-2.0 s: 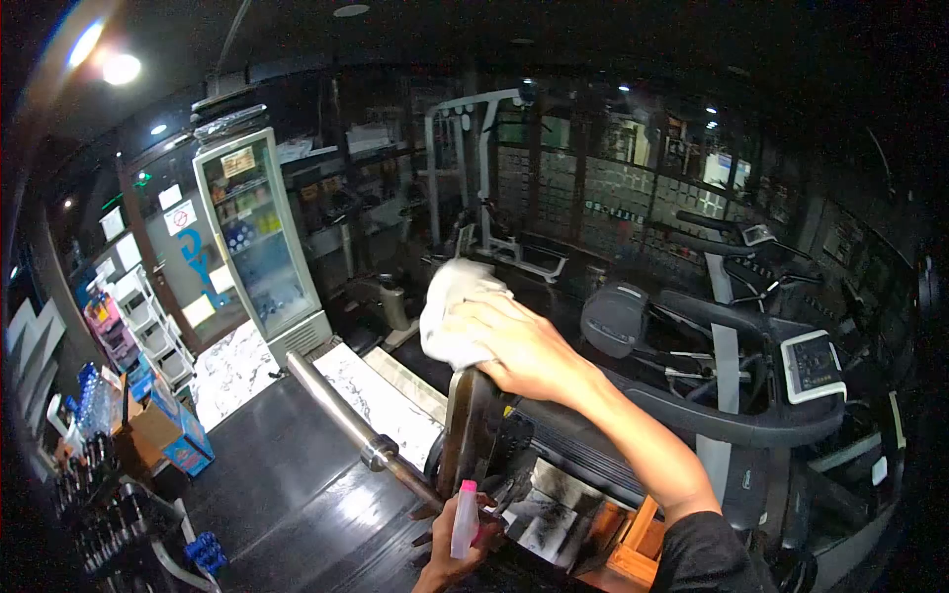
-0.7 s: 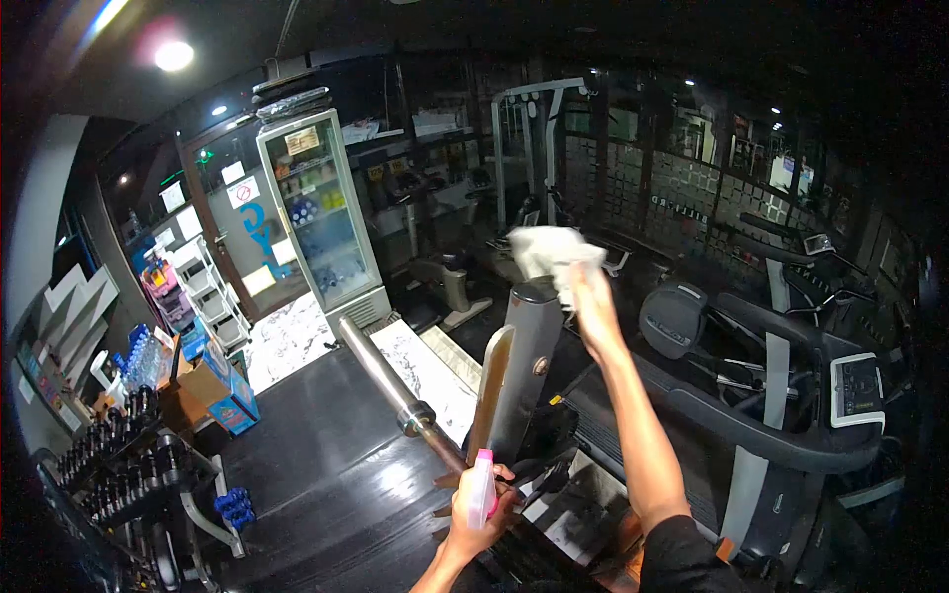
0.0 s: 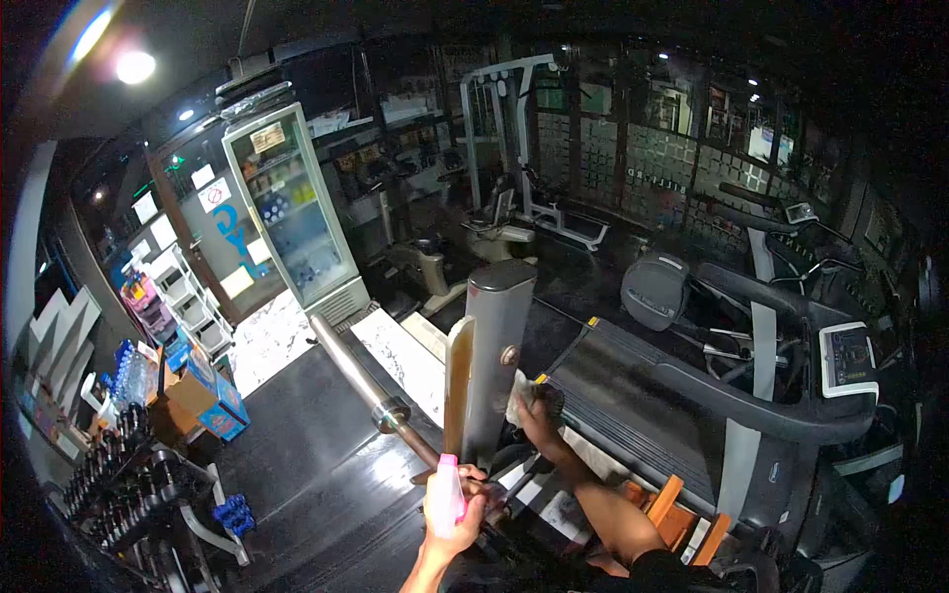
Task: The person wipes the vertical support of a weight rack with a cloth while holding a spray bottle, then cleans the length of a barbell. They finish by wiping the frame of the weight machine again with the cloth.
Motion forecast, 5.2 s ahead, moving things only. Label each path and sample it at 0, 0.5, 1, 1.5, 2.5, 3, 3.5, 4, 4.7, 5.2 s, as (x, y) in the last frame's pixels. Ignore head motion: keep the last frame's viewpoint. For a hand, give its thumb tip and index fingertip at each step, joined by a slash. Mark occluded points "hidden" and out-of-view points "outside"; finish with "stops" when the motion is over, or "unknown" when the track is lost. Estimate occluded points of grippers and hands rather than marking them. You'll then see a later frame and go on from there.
white cleaning cloth: (520, 397) (506, 442) (537, 334) (529, 345) (538, 367) (467, 373) (563, 335) (547, 349) (552, 343) (479, 277)
right hand: (516, 391)/(521, 386) (499, 437)/(498, 430) (530, 341)/(538, 321) (520, 379)/(519, 352) (544, 384)/(554, 361) (469, 418)/(465, 396) (557, 369)/(568, 345) (562, 341)/(558, 329) (566, 340)/(566, 329) (505, 295)/(478, 275)

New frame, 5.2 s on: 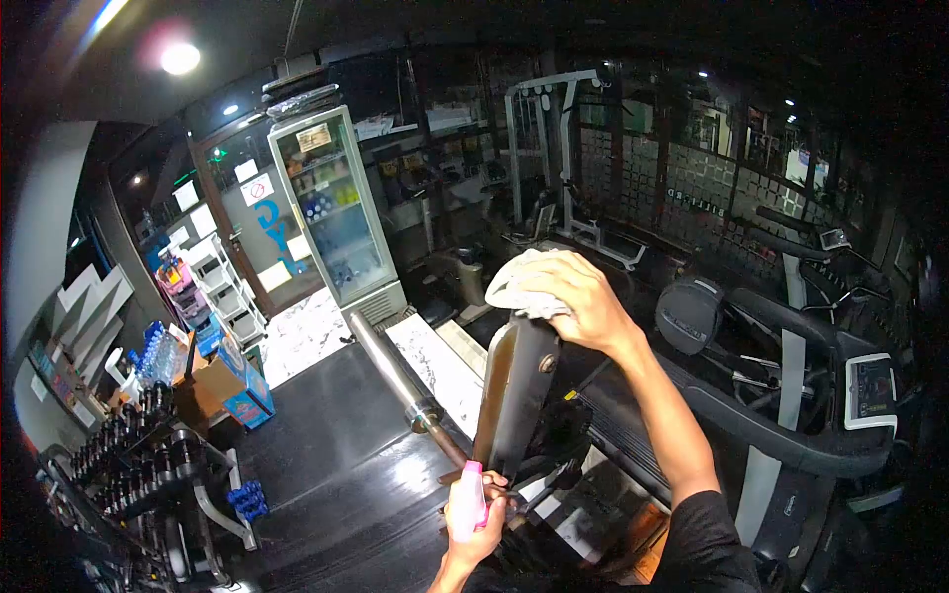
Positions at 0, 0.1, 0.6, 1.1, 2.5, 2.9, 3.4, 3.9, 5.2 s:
white cleaning cloth: (526, 285) (540, 284) (563, 379) (569, 373) (511, 372) (529, 429) (555, 326) (546, 306) (575, 379)
spray bottle with pink nozzle: (470, 500) (470, 500) (468, 503) (461, 509) (472, 520) (468, 523) (466, 521) (464, 517) (460, 514)
left hand: (501, 492)/(486, 473) (501, 493)/(486, 475) (499, 495)/(483, 477) (495, 498)/(477, 483) (505, 508)/(487, 489) (504, 511)/(485, 495) (503, 508)/(484, 494) (499, 506)/(480, 489) (494, 503)/(480, 487)
right hand: (550, 303)/(527, 282) (565, 294)/(548, 269) (562, 380)/(563, 371) (555, 391)/(558, 377) (507, 413)/(496, 385) (540, 420)/(540, 401) (570, 305)/(573, 274) (528, 325)/(564, 278) (580, 377)/(595, 352)

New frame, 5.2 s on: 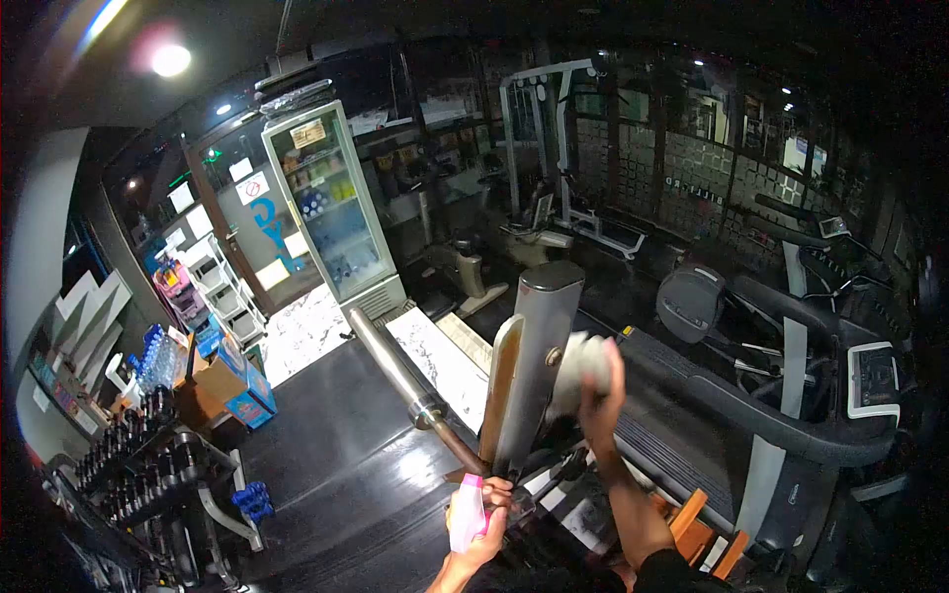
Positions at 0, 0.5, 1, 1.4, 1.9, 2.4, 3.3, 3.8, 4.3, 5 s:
white cleaning cloth: (581, 371) (581, 333) (571, 373) (538, 403) (512, 365) (585, 390) (547, 370) (560, 404) (531, 437) (504, 428)
spray bottle with pink nozzle: (469, 513) (464, 517) (463, 514) (447, 530) (456, 540) (480, 531) (496, 518) (488, 526) (498, 527) (499, 525)
left hand: (503, 501)/(488, 485) (501, 504)/(484, 488) (501, 501)/(483, 486) (482, 515)/(465, 500) (490, 527)/(477, 514) (517, 519)/(504, 504) (526, 506)/(514, 487) (523, 510)/(515, 500) (529, 516)/(516, 499) (528, 517)/(516, 492)
right hand: (587, 369)/(601, 343) (573, 345)/(583, 309) (557, 402)/(567, 368) (529, 423)/(515, 409) (522, 396)/(508, 371) (585, 400)/(600, 374) (538, 401)/(539, 372) (549, 417)/(553, 394) (527, 450)/(526, 424) (504, 440)/(491, 431)

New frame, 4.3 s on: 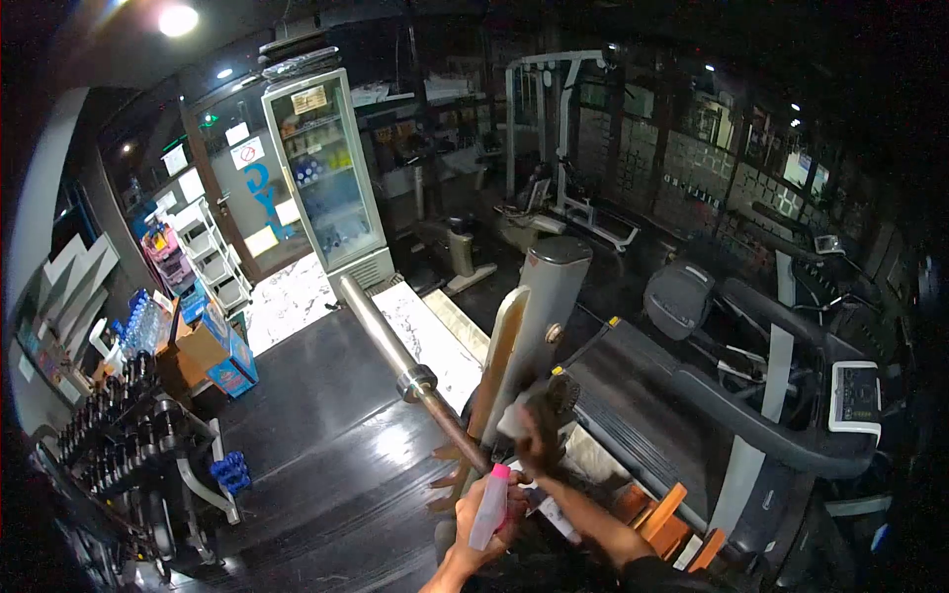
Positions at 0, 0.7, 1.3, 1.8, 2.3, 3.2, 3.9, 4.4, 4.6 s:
white cleaning cloth: (522, 417) (495, 405) (517, 330) (536, 380) (494, 427) (524, 421) (516, 422) (537, 390) (520, 414)
right hand: (517, 430)/(518, 403) (494, 417)/(482, 407) (511, 359)/(503, 336) (537, 405)/(545, 382) (507, 432)/(489, 419) (512, 443)/(509, 426) (508, 427)/(518, 403) (512, 407)/(540, 382) (506, 428)/(526, 396)

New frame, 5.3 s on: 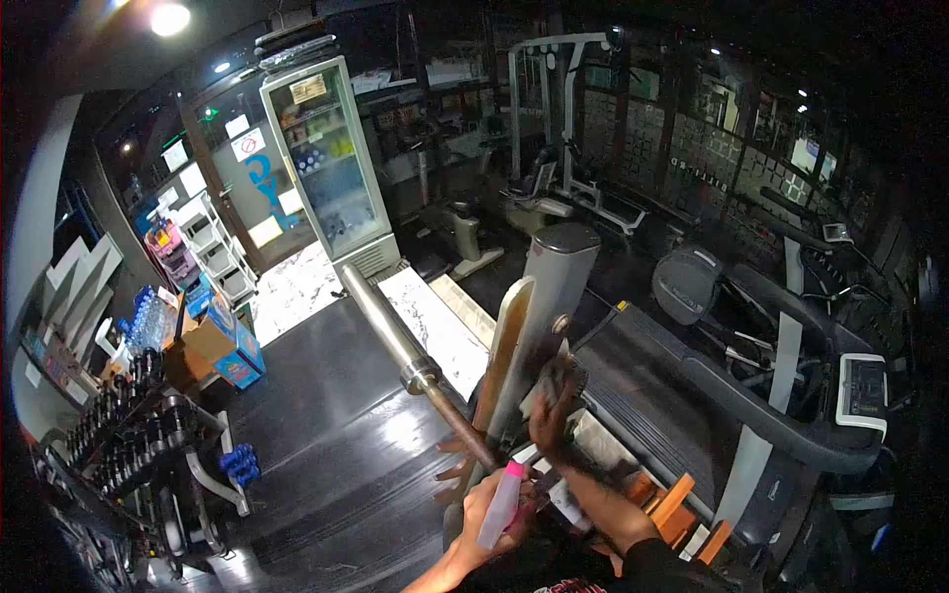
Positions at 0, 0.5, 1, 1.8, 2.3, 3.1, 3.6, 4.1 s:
white cleaning cloth: (552, 381) (551, 391) (597, 280) (599, 262) (560, 367) (536, 415) (526, 320) (545, 446)
spray bottle with pink nozzle: (501, 504) (503, 501) (507, 495) (508, 494) (507, 493) (497, 500) (448, 528) (426, 546)
left hand: (531, 497)/(521, 468) (529, 494)/(529, 470) (535, 487)/(530, 469) (535, 484)/(532, 466) (537, 487)/(528, 462) (529, 490)/(519, 470) (484, 519)/(480, 511) (457, 536)/(444, 519)
right hand: (540, 387)/(566, 356) (545, 391)/(563, 368) (599, 263)/(600, 240) (598, 251)/(600, 228) (558, 363)/(573, 343) (532, 426)/(536, 398) (520, 358)/(504, 333) (549, 443)/(548, 425)

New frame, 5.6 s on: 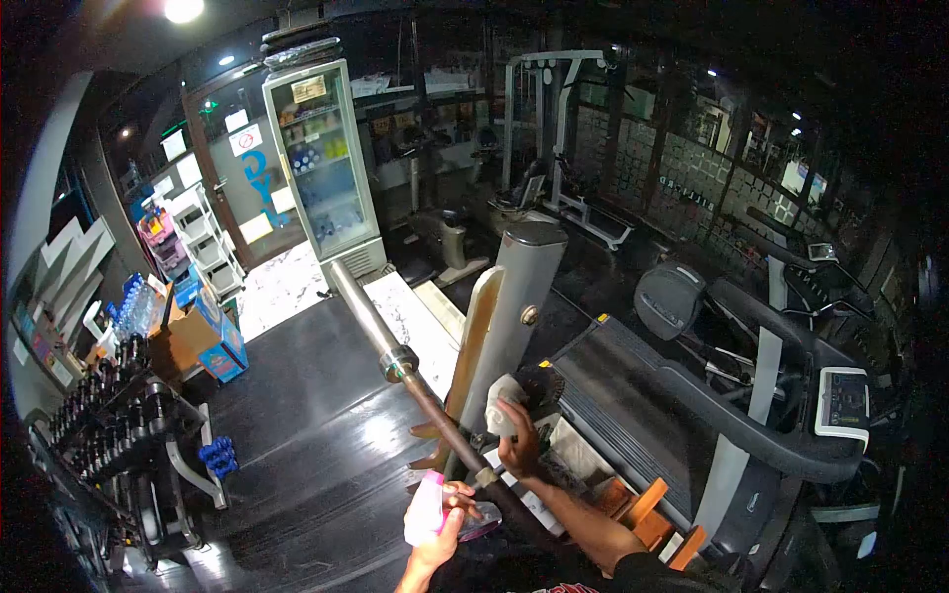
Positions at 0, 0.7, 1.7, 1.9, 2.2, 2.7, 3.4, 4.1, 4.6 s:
white cleaning cloth: (504, 405) (490, 403) (535, 366) (512, 423) (506, 387) (499, 349) (500, 331) (509, 350) (477, 387)
left hand: (458, 506)/(451, 487) (451, 525)/(447, 510) (469, 524)/(463, 510) (477, 522)/(473, 507) (477, 515)/(471, 503) (460, 510)/(454, 497) (475, 505)/(477, 488) (473, 504)/(475, 489) (468, 496)/(469, 478)
right hand: (503, 422)/(499, 397) (490, 422)/(482, 405) (544, 371)/(550, 346) (526, 414)/(512, 384) (522, 392)/(506, 357) (475, 369)/(498, 329) (461, 358)/(492, 323) (509, 366)/(520, 328) (497, 395)/(489, 365)

